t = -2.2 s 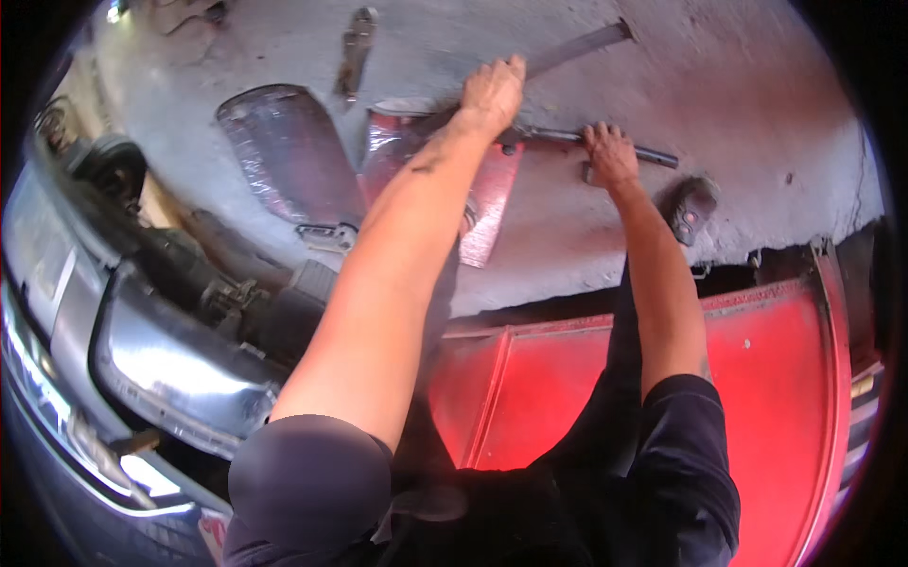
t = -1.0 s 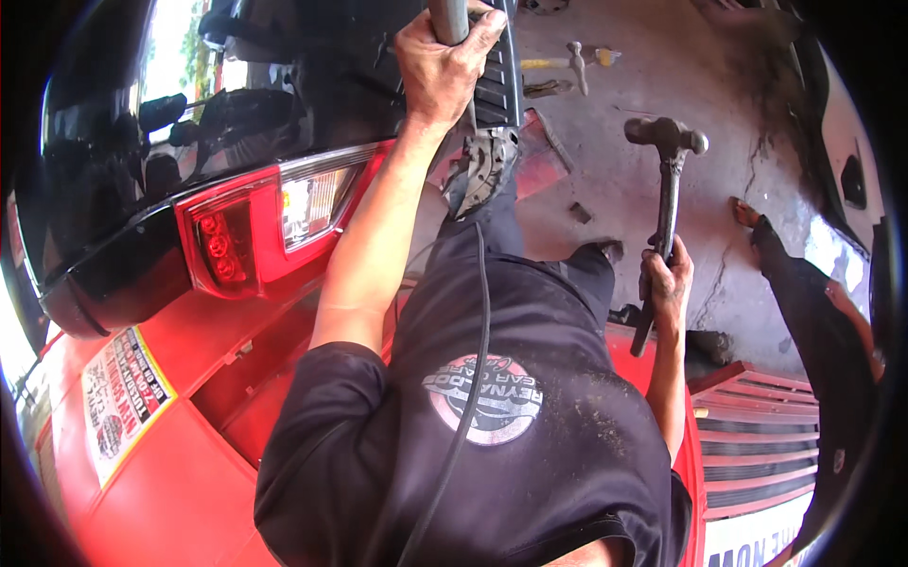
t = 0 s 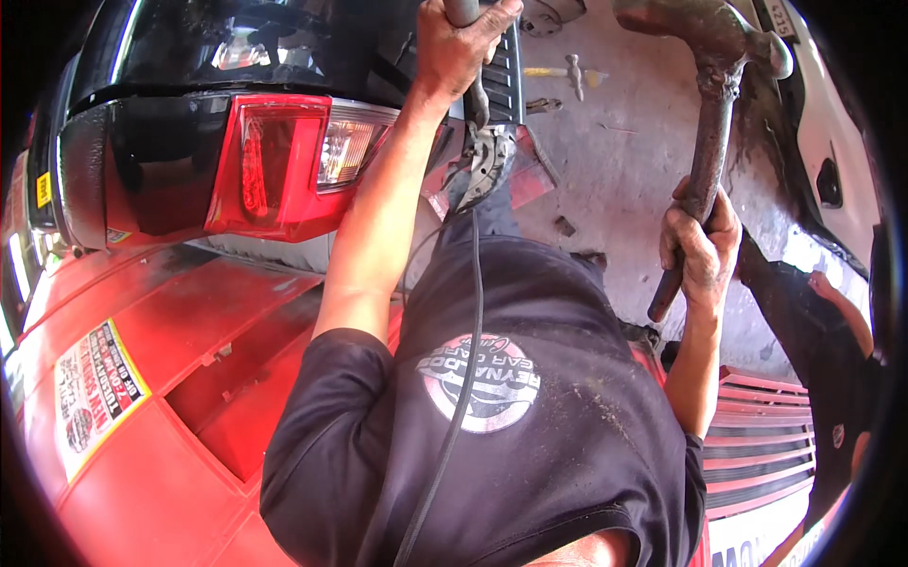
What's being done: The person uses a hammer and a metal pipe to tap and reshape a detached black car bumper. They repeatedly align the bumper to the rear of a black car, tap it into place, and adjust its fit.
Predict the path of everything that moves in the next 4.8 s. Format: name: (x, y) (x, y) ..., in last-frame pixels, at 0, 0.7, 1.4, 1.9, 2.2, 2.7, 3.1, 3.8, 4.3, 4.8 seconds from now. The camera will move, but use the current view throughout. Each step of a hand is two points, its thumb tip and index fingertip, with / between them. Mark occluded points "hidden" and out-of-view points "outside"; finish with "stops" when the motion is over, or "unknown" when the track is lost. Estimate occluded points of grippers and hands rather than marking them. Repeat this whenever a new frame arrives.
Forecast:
steel-handled ball-peen hammer: (709, 142) (721, 147) (738, 163) (745, 168) (745, 152) (763, 132) (763, 125) (773, 129) (780, 138) (832, 150)
metal pipe with flattened tip: (467, 31) (492, 21) (487, 25) (490, 32) (511, 46) (468, 51) (447, 62) (484, 66) (478, 65) (486, 63)
left hand: (516, 3)/(512, 1) outside/(528, 1) outside (551, 17)/(534, 23) (559, 51)/(546, 44) (521, 23)/(506, 41) (498, 38)/(480, 49) (534, 47)/(514, 72) (527, 54)/(504, 75) (538, 49)/(518, 64)
right hand: (678, 214)/(676, 195) (683, 216)/(682, 195) (694, 224)/(692, 205) (702, 216)/(702, 198) (702, 203)/(703, 183) (715, 197)/(714, 177) (713, 194)/(710, 173) (714, 205)/(716, 189) (717, 211)/(718, 190) (777, 205)/(772, 159)

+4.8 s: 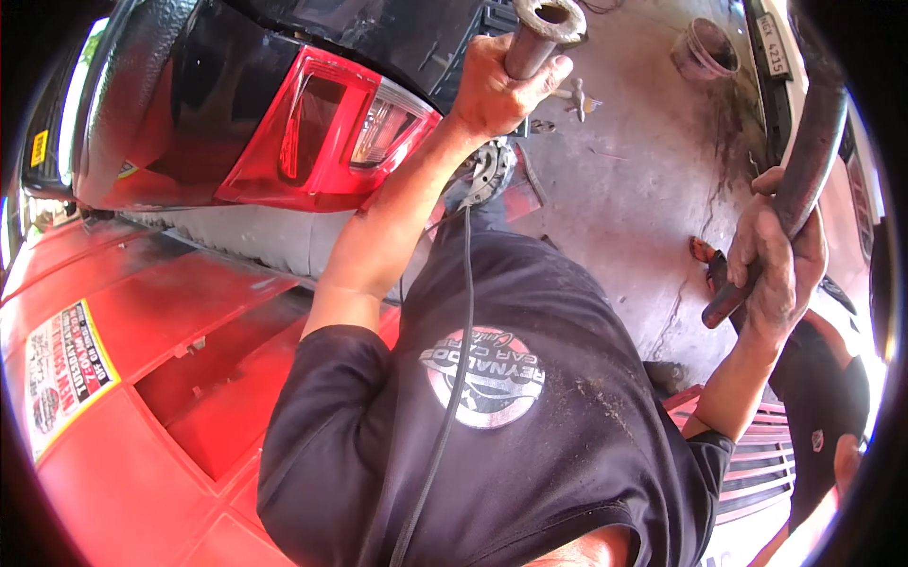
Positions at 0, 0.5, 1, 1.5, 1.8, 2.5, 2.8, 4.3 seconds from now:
steel-handled ball-peen hammer: (809, 159) (759, 145) (827, 153) (828, 162) (814, 154) (854, 173) (723, 128) (843, 169)
metal pipe with flattened tip: (518, 71) (522, 63) (520, 68) (500, 57) (495, 55) (511, 58) (504, 55) (489, 35)
left hand: (566, 65)/(545, 76) (566, 62)/(541, 78) (570, 64)/(543, 81) (551, 47)/(527, 69) (547, 48)/(520, 69) (571, 60)/(558, 59) (552, 48)/(538, 55) (540, 11)/(531, 31)
right hand: (763, 202)/(758, 169) (739, 209)/(747, 169) (790, 212)/(789, 159) (792, 220)/(787, 161) (776, 200)/(776, 146) (810, 212)/(808, 151) (722, 214)/(730, 179) (795, 187)/(785, 168)

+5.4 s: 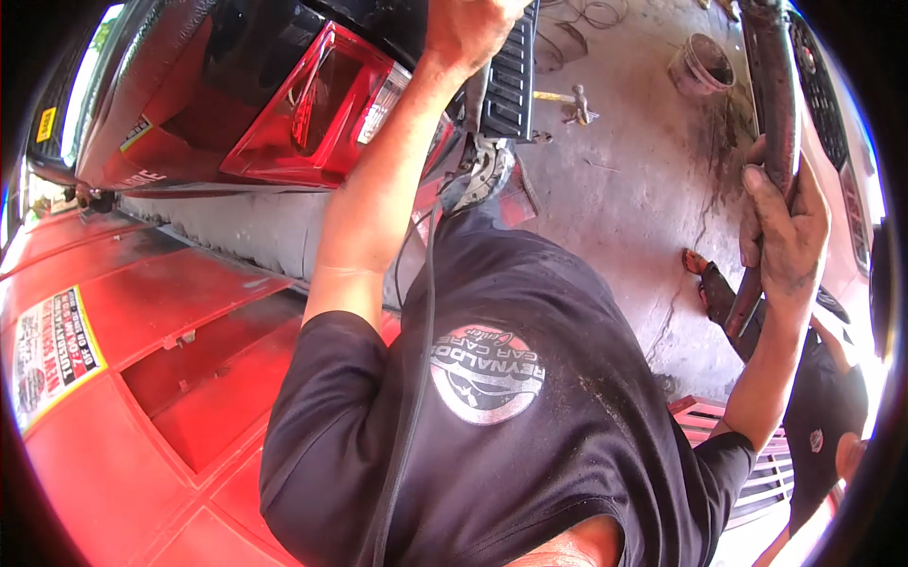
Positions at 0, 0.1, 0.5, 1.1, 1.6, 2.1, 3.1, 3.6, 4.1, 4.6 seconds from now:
steel-handled ball-peen hammer: (779, 135) (780, 134) (773, 117) hidden (783, 122) (839, 232) (786, 91) (800, 92) (707, 86) hidden
metal pipe with flattened tip: (482, 43) (488, 45) (494, 33) (501, 17) (520, 21) (509, 31) (494, 30) (505, 19) (521, 15) (517, 11)
left hand: outside outside/(520, 8) (540, 6)/(532, 24) (540, 5)/(520, 28) (556, 12)/(549, 23) outside/(545, 11) outside/(537, 7) outside/(542, 5) (556, 7)/(540, 29) (546, 5)/(526, 27)
right hand: (750, 169)/(746, 148) (747, 173)/(744, 152) (743, 144)/(740, 125) (780, 174)/(784, 152) (758, 154)/(763, 136) (834, 194)/(833, 179) (740, 98)/(740, 83) (757, 94)/(754, 74) (715, 150)/(708, 112) unknown

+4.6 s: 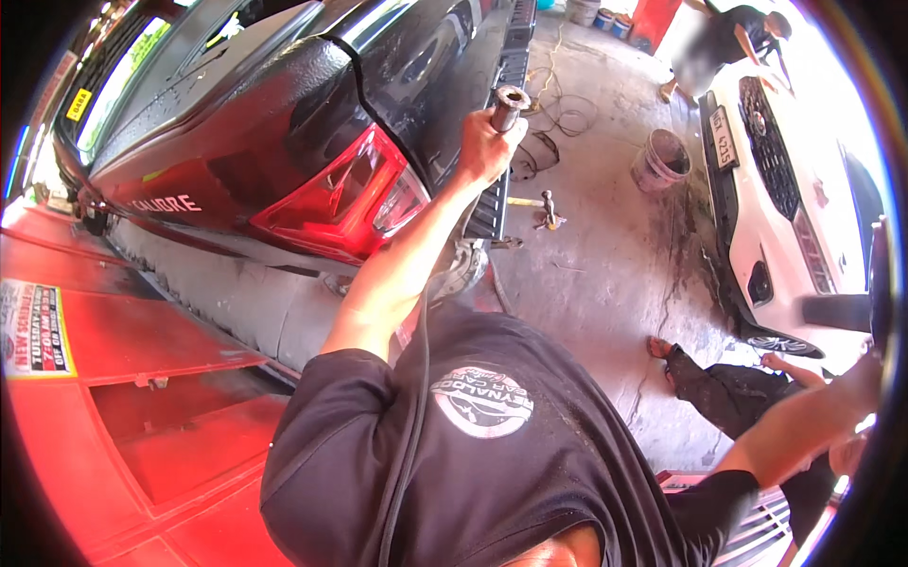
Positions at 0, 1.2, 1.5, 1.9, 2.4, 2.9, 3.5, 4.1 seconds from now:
steel-handled ball-peen hammer: (858, 313) (728, 237) (704, 222) (663, 229) (636, 265) (598, 299) (584, 315) (569, 346)
metal pipe with flattened tip: (498, 128) (489, 165) (474, 133) (467, 122) (459, 133) (458, 130) (459, 122) (481, 119)
left hand: (521, 123)/(504, 141) (525, 102)/(510, 117) (502, 109)/(486, 122) (492, 104)/(478, 123) (482, 121)/(473, 136) (483, 119)/(476, 137) (486, 103)/(473, 124) (488, 79)/(482, 107)
right hand: (763, 243)/(772, 211) (689, 240)/(701, 244) (663, 244)/(671, 242) (628, 265)/(635, 265) (608, 302)/(613, 301) (584, 327)/(590, 327) (575, 341)/(577, 340) (563, 369)/(564, 368)

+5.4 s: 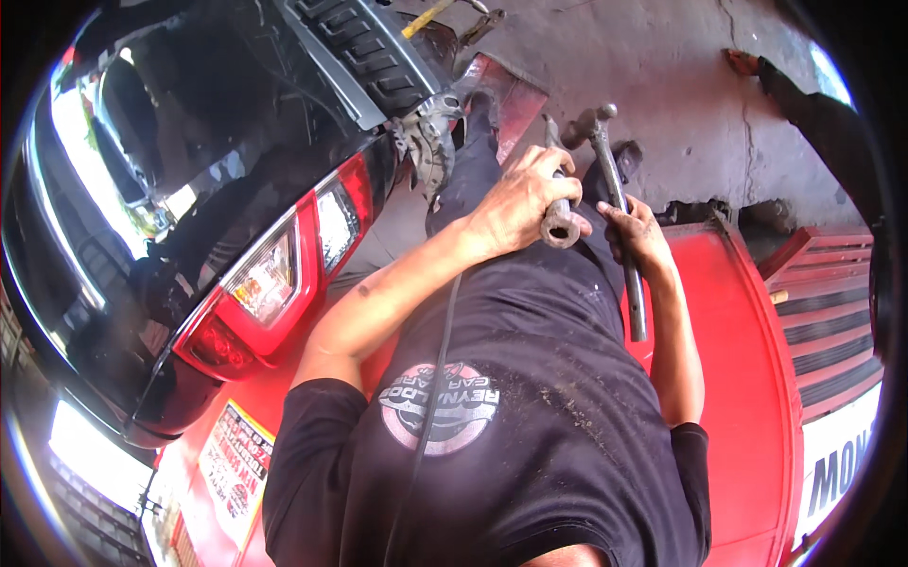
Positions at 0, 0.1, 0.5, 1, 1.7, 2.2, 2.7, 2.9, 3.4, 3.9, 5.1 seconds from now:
steel-handled ball-peen hammer: (617, 201) (621, 195) (608, 170) (610, 161) (617, 57) (614, 61) (604, 50) stops
metal pipe with flattened tip: (558, 191) (594, 180) (618, 168) (617, 150) (625, 42) (608, 32) (594, 22) stops
black car bumper: (376, 60) (376, 60) (376, 60) (376, 60) (376, 60) (376, 60) (390, 76) (400, 74) (376, 85) (367, 76) (373, 81)
left hand: (580, 232)/(571, 202) (582, 241)/(574, 208) (579, 245)/(582, 222) (457, 182)/(441, 151) (419, 184)/(389, 169) (407, 198)/(380, 194) (423, 189)/(380, 194) (441, 175)/(382, 181) (453, 174)/(395, 176) (392, 246)/(358, 249) (397, 229)/(376, 239)
right hand: (603, 205)/(611, 216) (598, 196)/(604, 209) (576, 191)/(575, 186) (579, 185)/(580, 181) (628, 79)/(620, 62) (636, 78)/(626, 59) (596, 62)/(590, 52) (497, 43)/(485, 41) (398, 22)/(386, 33) (382, 44)/(364, 54) (377, 31)/(389, 42)

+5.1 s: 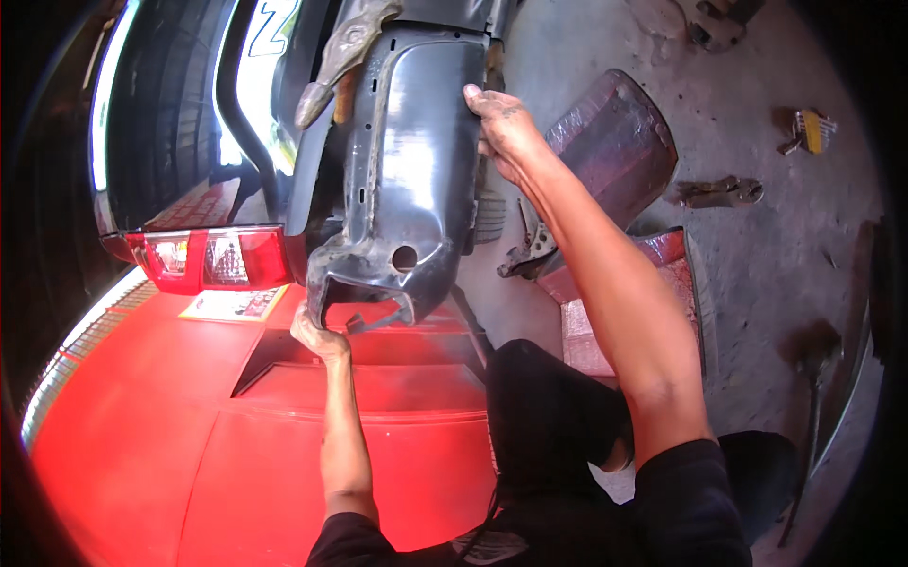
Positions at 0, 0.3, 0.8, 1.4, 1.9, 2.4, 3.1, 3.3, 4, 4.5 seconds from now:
black car bumper: (414, 156) (417, 166) (439, 173) (474, 167) (484, 150) (484, 127) (464, 131) (468, 129) (484, 118) (503, 82)
left hand: (301, 314)/(309, 302) (298, 312)/(319, 299) (316, 311)/(332, 293) (331, 304)/(342, 286) (332, 304)/(344, 287) (339, 313)/(348, 295) (390, 285)/(392, 266) (393, 280)/(393, 262) (401, 277)/(402, 261) (409, 286)/(417, 261)
right hand: (461, 88)/(472, 112) (470, 83)/(464, 103) (489, 67)/(471, 80) (496, 63)/(477, 71) (492, 56)/(487, 63) (499, 52)/(490, 56) (429, 262)/(398, 219) (430, 268)/(400, 222) (430, 268)/(415, 216) (442, 256)/(442, 198)

